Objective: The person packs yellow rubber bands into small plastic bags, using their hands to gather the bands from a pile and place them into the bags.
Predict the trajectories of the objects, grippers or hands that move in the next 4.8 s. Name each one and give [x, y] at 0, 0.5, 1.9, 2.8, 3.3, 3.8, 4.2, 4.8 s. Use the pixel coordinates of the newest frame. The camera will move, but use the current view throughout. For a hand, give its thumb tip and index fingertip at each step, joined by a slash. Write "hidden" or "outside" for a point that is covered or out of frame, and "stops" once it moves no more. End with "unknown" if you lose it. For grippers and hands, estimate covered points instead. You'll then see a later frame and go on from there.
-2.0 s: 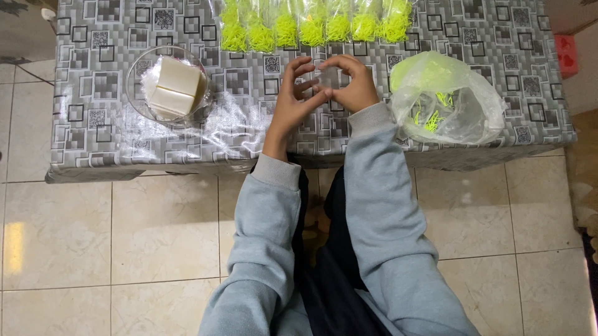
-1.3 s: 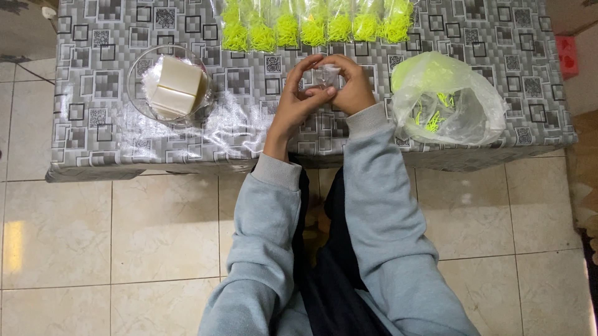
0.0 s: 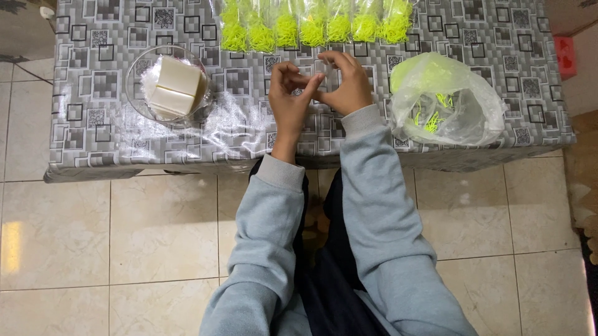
small clear plastic bag: [323, 76] [324, 74] [318, 73] [324, 72] [330, 65] [318, 67] [305, 68] [300, 73]
left hand: [321, 77]/[299, 71] [320, 78]/[318, 61] [319, 81]/[326, 71] [326, 84]/[320, 65] [327, 84]/[327, 79] [329, 82]/[299, 57] [326, 73]/[297, 47] [314, 68]/[301, 57]
right hand: [309, 86]/[318, 57] [316, 85]/[321, 58] [325, 57]/[321, 56] [339, 53]/[331, 51] [343, 52]/[334, 51] [333, 54]/[321, 54] [319, 56]/[309, 52] [314, 64]/[298, 60]

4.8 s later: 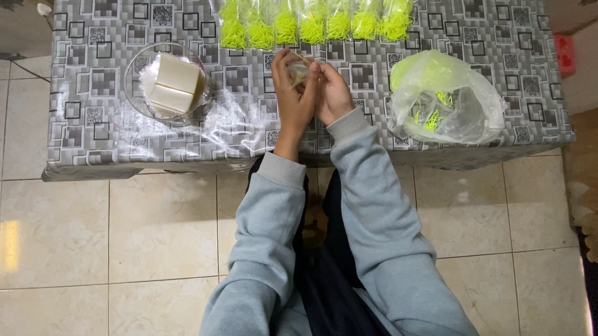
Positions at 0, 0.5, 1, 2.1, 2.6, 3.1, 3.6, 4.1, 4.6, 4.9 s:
small clear plastic bag: [300, 71] [316, 67] [319, 71] [318, 72] [318, 75] [318, 68] [321, 74] stops
left hand: [315, 66]/[301, 55] [306, 64]/[303, 62] [322, 77]/[320, 71] [312, 71]/[307, 58] [314, 71]/[314, 62] [314, 66]/[313, 61] [314, 69]/[315, 67] [318, 70]/[318, 69] [318, 75]/[319, 68] [320, 76]/[319, 70]
right hand: [314, 62]/[297, 58] [329, 62]/[326, 55] [323, 63]/[323, 53] [329, 60]/[332, 51] [325, 71]/[337, 54] [382, 83]/[394, 69] [445, 98]/[444, 102] [447, 85]/[452, 92] [439, 100]/[445, 95] [443, 103]/[451, 98]

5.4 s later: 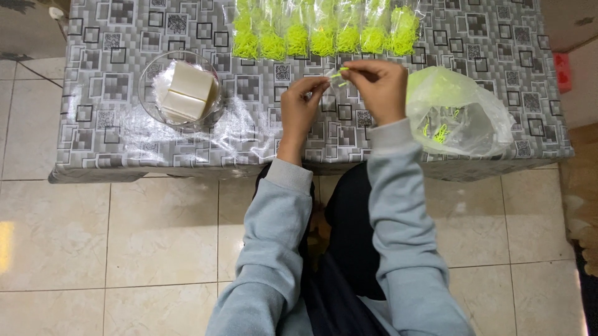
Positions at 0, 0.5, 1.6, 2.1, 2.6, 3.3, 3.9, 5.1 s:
small clear plastic bag: [331, 84] [329, 85] [327, 96] [327, 100] [327, 101] [327, 103] stops
small pinch of yellow rubber bands: [341, 74] [349, 69] [328, 88] [330, 92] [330, 90] [327, 103] [328, 107] [327, 111]
left hand: [328, 85]/[329, 79] [325, 87]/[326, 81] [321, 86]/[321, 82] [324, 93]/[325, 87] stops
right hand: [342, 72]/[345, 63] [352, 64]/[352, 59] [333, 85]/[333, 85] [335, 92]/[330, 85] [335, 91]/[331, 83] [338, 76]/[332, 82] [329, 87]/[340, 89] [325, 97]/[335, 101]

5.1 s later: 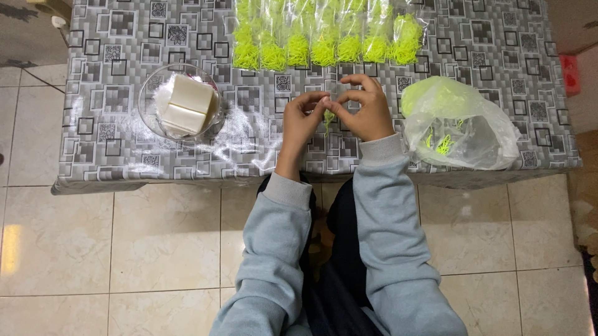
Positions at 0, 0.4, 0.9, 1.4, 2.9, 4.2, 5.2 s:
small clear plastic bag: [329, 110] [318, 101] [320, 103] [324, 102] [327, 104] stops
large translucent bag of yellow rubber bands: [459, 123] [459, 123] [459, 123] [459, 123] [461, 117] [493, 115] [482, 118]
small pinch of yellow rubber bands: [329, 115] [318, 107] [319, 110] [322, 111] [325, 111] stops
left hand: [329, 99]/[330, 92] [310, 88]/[311, 85] [315, 91]/[315, 88] [323, 95]/[324, 90] [324, 95]/[324, 90] [323, 95]/[325, 93] [326, 96]/[328, 93]
right hand: [327, 102]/[337, 106] [325, 128]/[340, 121] [346, 82]/[344, 77] [336, 86]/[337, 84] [446, 147]/[445, 142] [484, 145]/[476, 130] [465, 105]/[473, 107]

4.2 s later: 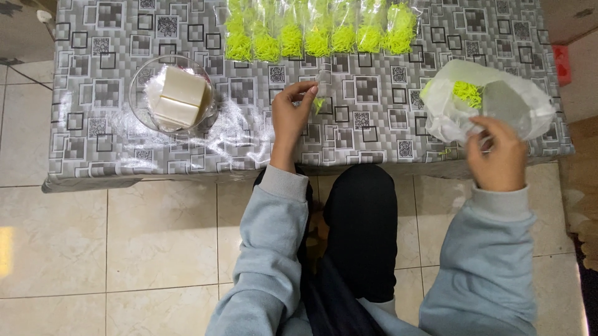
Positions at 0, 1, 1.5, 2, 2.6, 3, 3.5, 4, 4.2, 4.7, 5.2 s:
large translucent bag of yellow rubber bands: [486, 104] [473, 108] stops
clump of yellow rubber bands: hidden hidden [459, 99] [475, 104] [472, 105] [392, 82] [338, 73] [346, 76] [339, 83] [333, 92] [334, 91]
right hand: [477, 136]/[470, 120] [458, 96]/[466, 99] [469, 106]/[460, 96] [477, 109]/[480, 97] [472, 112]/[477, 97] [395, 87]/[399, 72] [340, 75]/[341, 64] [347, 75]/[347, 66] [344, 82]/[336, 76] [340, 94]/[335, 94] [346, 93]/[333, 88]

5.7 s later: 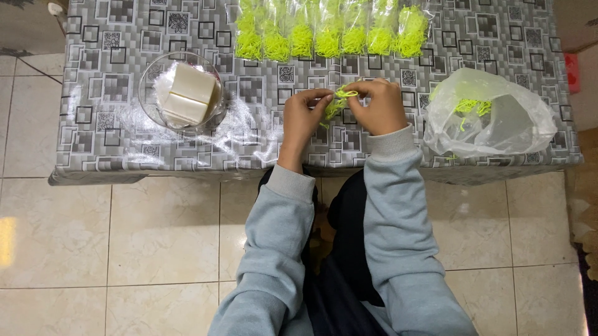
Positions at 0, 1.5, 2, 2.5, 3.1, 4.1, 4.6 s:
small clear plastic bag: [335, 105] [313, 75] [314, 75] [330, 92] [331, 94] stops
clump of yellow rubber bands: [343, 96] [314, 77] [315, 77] [330, 96] [329, 97] [330, 91] [333, 94]
left hand: [331, 97]/[332, 91] [305, 74]/[303, 70] [307, 75]/[306, 71] [325, 90]/[325, 85] [322, 90]/[321, 85] [319, 98]/[319, 79] [324, 98]/[325, 81]
right hand: [352, 95]/[345, 92] [317, 117]/[317, 113] [324, 121]/[321, 119] [339, 75]/[342, 72] [344, 76]/[341, 86] [354, 73]/[344, 80] [362, 71]/[344, 82]

